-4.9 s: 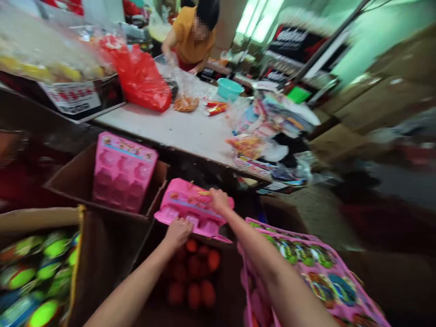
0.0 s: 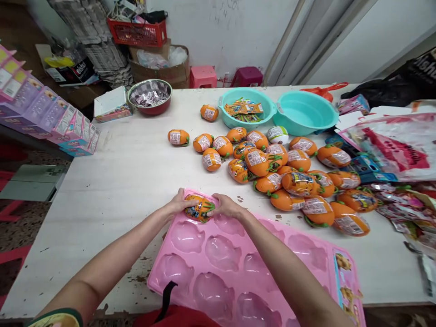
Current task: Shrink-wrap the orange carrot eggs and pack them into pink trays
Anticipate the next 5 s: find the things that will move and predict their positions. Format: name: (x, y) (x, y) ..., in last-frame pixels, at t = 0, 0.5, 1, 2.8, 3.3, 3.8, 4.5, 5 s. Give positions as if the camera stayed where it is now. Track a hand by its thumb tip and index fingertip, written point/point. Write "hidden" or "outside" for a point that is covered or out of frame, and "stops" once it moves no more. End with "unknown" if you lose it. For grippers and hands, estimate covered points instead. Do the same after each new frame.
orange carrot egg: (212, 160) (212, 160) (212, 165) (269, 225) (363, 165) (333, 161) stops
orange carrot egg: (258, 163) (258, 163) (258, 163) (258, 163) (258, 163) (263, 166) (235, 220) (238, 224)
left hand: (200, 201)/(189, 195) (194, 210)/(186, 193) (224, 163)/(214, 161) (244, 224)/(248, 200) (231, 202)/(236, 190) (266, 173)/(262, 154) (229, 221)/(227, 204) (223, 214)/(217, 204)
right hand: (206, 216)/(209, 204) (201, 217)/(209, 202) (230, 199)/(232, 193) (273, 231)/(278, 212) (344, 164)/(378, 165) unknown

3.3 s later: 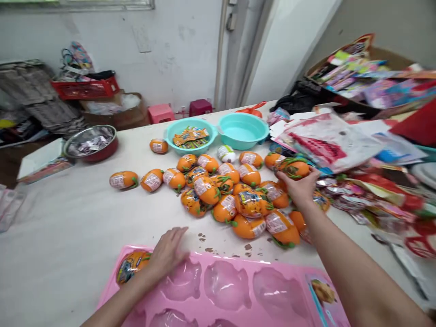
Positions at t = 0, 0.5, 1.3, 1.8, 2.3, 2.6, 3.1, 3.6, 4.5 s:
orange carrot egg: (294, 169) (274, 170) stops
orange carrot egg: (206, 189) (206, 194) (176, 285) (167, 299) (147, 298) stops
orange carrot egg: (193, 203) (193, 203) (193, 203) (193, 203) (197, 213) (217, 284) (209, 288) (198, 272) (182, 267)
orange carrot egg: (152, 180) (152, 180) (152, 180) (152, 180) (152, 180) (152, 180) (152, 180) (150, 178) (232, 254)
left hand: (185, 247)/(190, 228) (212, 202)/(205, 180) (178, 283)/(181, 251) (172, 271)/(167, 257) (193, 226)/(194, 199) (220, 309)/(218, 260) (200, 314)/(200, 262) (169, 199)/(160, 182) (237, 282)/(240, 244)

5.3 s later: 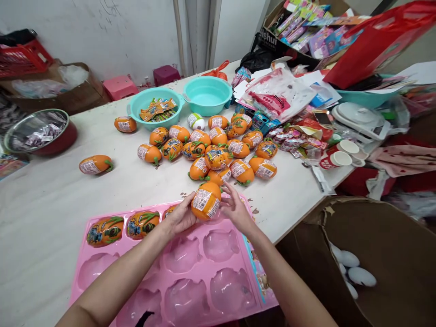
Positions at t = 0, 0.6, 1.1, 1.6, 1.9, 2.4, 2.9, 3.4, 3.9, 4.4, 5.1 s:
pink plastic egg tray: (174, 268) (174, 268) (174, 268) (172, 264) (178, 268) (169, 256) (146, 243) (177, 223) stops
orange carrot egg: (206, 201) (216, 213) (210, 212) (198, 204) stops
cardboard box with yellow tape: hidden hidden hidden hidden hidden hidden outside outside outside (275, 313) (275, 313)
left hand: (197, 191)/(208, 194) (215, 228)/(220, 205) (208, 221)/(205, 207) (123, 272)/(119, 265) (137, 241)/(135, 221) (142, 231)/(146, 216) (171, 251)/(163, 226) (178, 275)/(171, 247) unknown
right hand: (219, 204)/(223, 183) (217, 208)/(218, 194) (217, 218)/(217, 202) (177, 270)/(174, 257) (182, 269)/(175, 270) (180, 270)/(177, 268) outside/(195, 310) outside outside outside outside

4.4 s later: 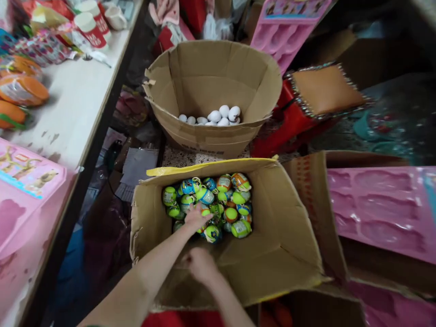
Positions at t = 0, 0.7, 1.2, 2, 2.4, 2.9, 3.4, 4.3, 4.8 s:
green and orange toy egg: hidden (178, 222) outside outside outside outside outside outside outside
blue and green toy egg: hidden (210, 214) (61, 303) outside outside outside outside outside outside
left hand: (213, 215)/(202, 204) (173, 234)/(174, 211) outside outside outside outside outside outside outside
right hand: (187, 259)/(183, 262) (212, 206)/(206, 208) (41, 323)/(74, 272) outside outside outside outside outside outside

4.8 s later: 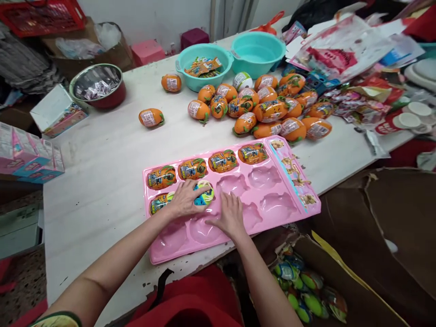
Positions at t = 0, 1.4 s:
left hand: (207, 203)/(212, 186) (293, 268)/(285, 252)

